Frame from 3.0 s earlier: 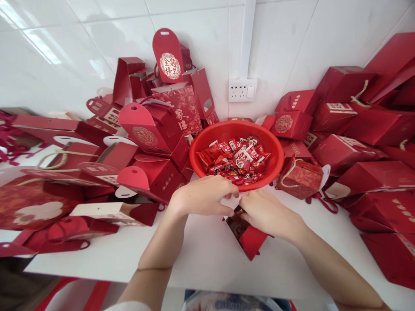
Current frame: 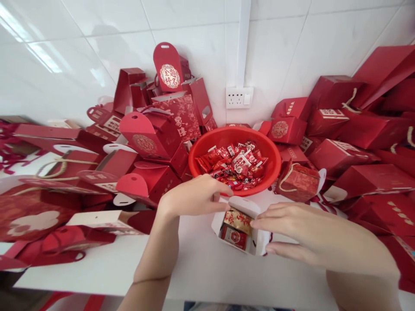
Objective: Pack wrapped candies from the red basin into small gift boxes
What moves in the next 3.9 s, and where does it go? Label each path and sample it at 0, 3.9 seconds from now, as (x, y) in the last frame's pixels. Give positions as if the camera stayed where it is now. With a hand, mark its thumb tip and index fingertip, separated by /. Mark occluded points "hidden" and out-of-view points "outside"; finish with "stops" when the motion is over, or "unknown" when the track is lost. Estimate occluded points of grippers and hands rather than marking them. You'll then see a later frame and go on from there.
small red gift box with cord handle: (240, 229) (241, 239)
left hand: (228, 206)/(233, 202) (236, 216)/(246, 206)

